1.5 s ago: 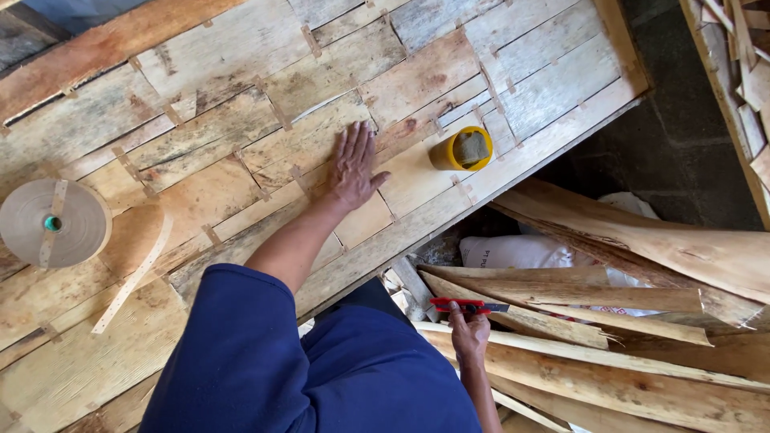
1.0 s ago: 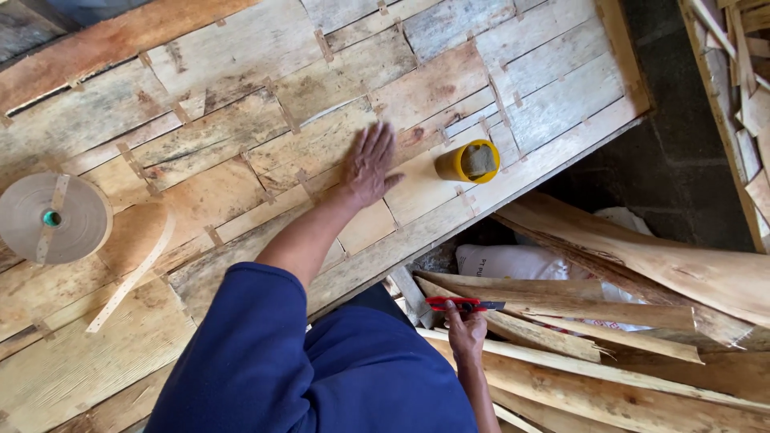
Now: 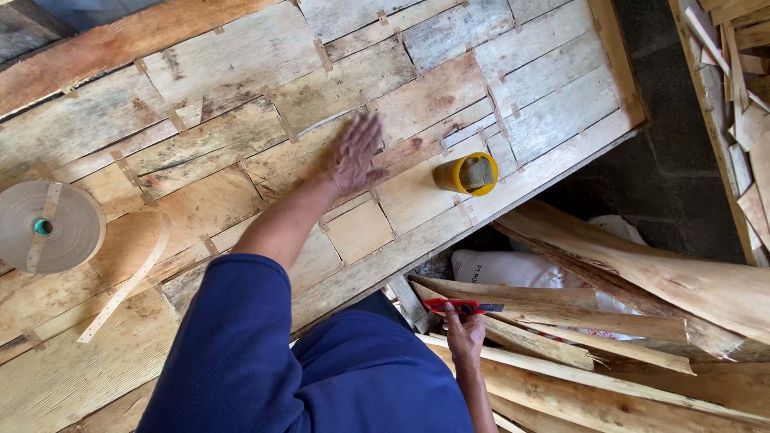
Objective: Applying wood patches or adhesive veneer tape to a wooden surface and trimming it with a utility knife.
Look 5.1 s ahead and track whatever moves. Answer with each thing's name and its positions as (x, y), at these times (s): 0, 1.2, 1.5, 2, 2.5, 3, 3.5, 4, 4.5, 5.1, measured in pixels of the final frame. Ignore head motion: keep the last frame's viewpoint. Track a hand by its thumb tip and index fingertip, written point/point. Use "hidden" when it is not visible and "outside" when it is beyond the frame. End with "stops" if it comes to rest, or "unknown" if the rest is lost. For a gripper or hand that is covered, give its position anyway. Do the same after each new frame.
red utility knife: (461, 307) (460, 302) (459, 301) (456, 304) (452, 311) (457, 298) (498, 255) (527, 196) (515, 106) (518, 104)
left hand: (392, 174)/(380, 123) (384, 132)/(364, 74) (361, 86)/(328, 40) (352, 88)/(335, 38) (358, 106)/(345, 52) (378, 116)/(355, 70) (423, 182)/(423, 139) (434, 166)/(444, 140) (414, 177)/(397, 154) (417, 180)/(397, 158)
right hand: (447, 304)/(447, 303) (445, 300)/(444, 303) (445, 300)/(444, 301) (441, 302)/(440, 306) (437, 308)/(436, 312) (443, 297)/(442, 297) (486, 255)/(481, 255) (515, 200)/(517, 199) (503, 123)/(521, 118) (503, 128)/(528, 110)

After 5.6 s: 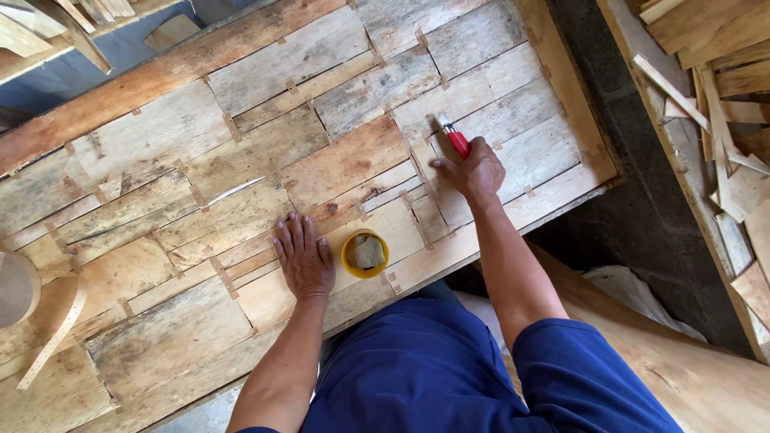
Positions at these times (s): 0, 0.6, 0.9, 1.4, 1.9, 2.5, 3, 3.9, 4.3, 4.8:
red utility knife: (456, 140) (437, 103) (473, 71) (465, 38) (455, 15) (390, 14) (422, 69) (531, 155) (540, 162) (557, 207)
right hand: (430, 165)/(470, 151) (414, 132)/(453, 113) (443, 90)/(483, 87) (435, 61)/(478, 51) (424, 40)/(469, 29) (369, 46)/(408, 23) (400, 101)/(437, 76) (499, 168)/(540, 168) (506, 176)/(547, 177) (523, 215)/(561, 224)

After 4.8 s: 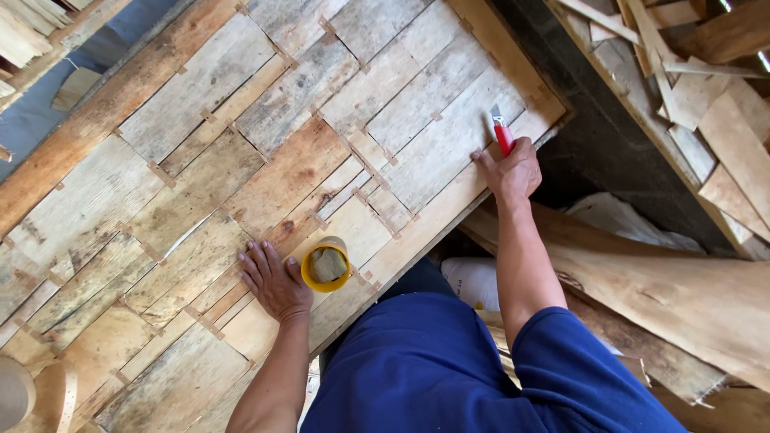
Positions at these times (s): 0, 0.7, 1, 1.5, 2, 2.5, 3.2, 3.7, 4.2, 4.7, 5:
red utility knife: (502, 135) (422, 202) (408, 208) (381, 202) (402, 197) (404, 195) (409, 195) (407, 194) (410, 190) stops
left hand: (290, 258)/(263, 241) (296, 260)/(268, 239) (297, 267)/(270, 240) (299, 276)/(270, 248) (302, 288)/(280, 256) (305, 289)/(286, 245) (298, 238)/(270, 199) (273, 209)/(244, 174) (268, 206)/(238, 174) (262, 206)/(225, 176) (263, 203)/(223, 174)
right hand: (472, 156)/(512, 149) (404, 228)/(439, 210) (385, 238)/(425, 216) (362, 234)/(398, 210) (396, 205)/(415, 205) (396, 203)/(414, 202) (399, 202)/(417, 202) (397, 202)/(416, 201) (399, 196)/(419, 194) stops

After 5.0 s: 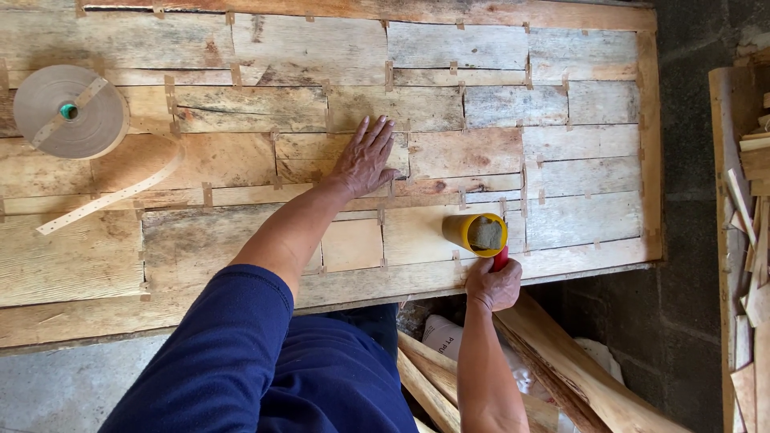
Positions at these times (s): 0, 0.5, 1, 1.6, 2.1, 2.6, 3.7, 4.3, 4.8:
red utility knife: (500, 256) (500, 257) (502, 257) (499, 258) (501, 256) (501, 256) (503, 264) (505, 253) (532, 227)
left hand: (400, 173)/(393, 130) (399, 170)/(395, 136) (399, 174)/(396, 138) (393, 175)/(390, 138) (383, 184)/(378, 143) (341, 163)/(312, 127) (359, 193)/(335, 148) (330, 238)/(300, 199) (247, 232)/(194, 212)
right hand: (489, 254)/(502, 264) (489, 253)/(502, 265) (489, 253)/(502, 265) (487, 256)/(501, 264) (489, 255)/(501, 265) (490, 253)/(502, 264) (491, 259)/(507, 270) (495, 251)/(504, 261) (526, 226)/(515, 234)

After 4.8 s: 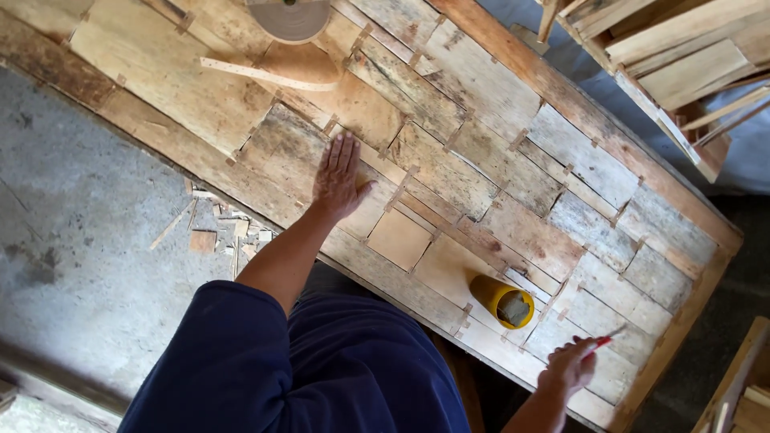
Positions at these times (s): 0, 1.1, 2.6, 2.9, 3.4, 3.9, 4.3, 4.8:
red utility knife: (598, 343) (334, 162) (297, 124) (308, 126) (311, 129) (399, 181) (430, 196) (422, 206)
yellow cup with sponge: (504, 302) (504, 302) (504, 302) (504, 302) (504, 302) (504, 302) (456, 240) (449, 248)
left hand: (376, 182)/(354, 139) (231, 141)/(194, 109) (130, 66)/(94, 43) (166, 81)/(129, 50) (182, 85)/(151, 47) (170, 71)/(141, 45) (169, 72)/(138, 46) (170, 78)/(135, 50)
right hand: (595, 339)/(575, 339) (328, 170)/(327, 174) (285, 131)/(307, 130) (296, 133)/(319, 133) (302, 135)/(313, 134) (388, 176)/(405, 167) (395, 191)/(449, 201) (392, 206)/(439, 213)

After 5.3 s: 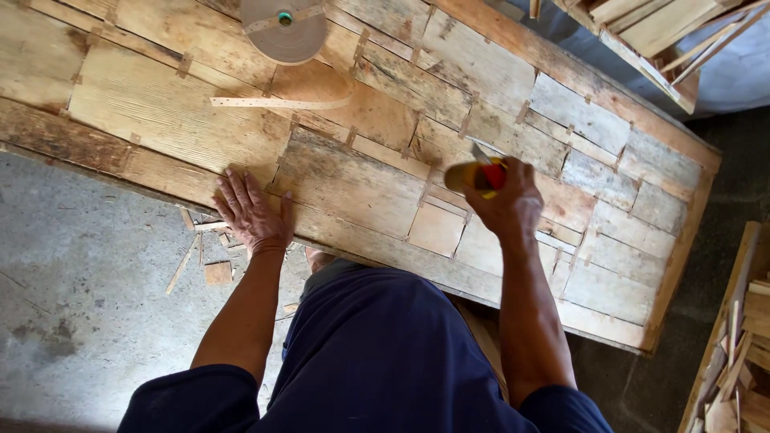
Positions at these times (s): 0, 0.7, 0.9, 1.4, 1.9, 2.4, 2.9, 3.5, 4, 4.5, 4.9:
red utility knife: (491, 172) (395, 109) (392, 108) (399, 114) (412, 186) (430, 185) (425, 177) stops
yellow cup with sponge: (470, 178) (388, 120) (387, 119) (393, 120) (399, 105) stops
right hand: (466, 184)/(502, 162) (385, 136)/(406, 93) (386, 140)/(406, 88) (382, 150)/(415, 85) (403, 193)/(414, 187) (425, 192)/(437, 181) (419, 187)/(433, 178) stops

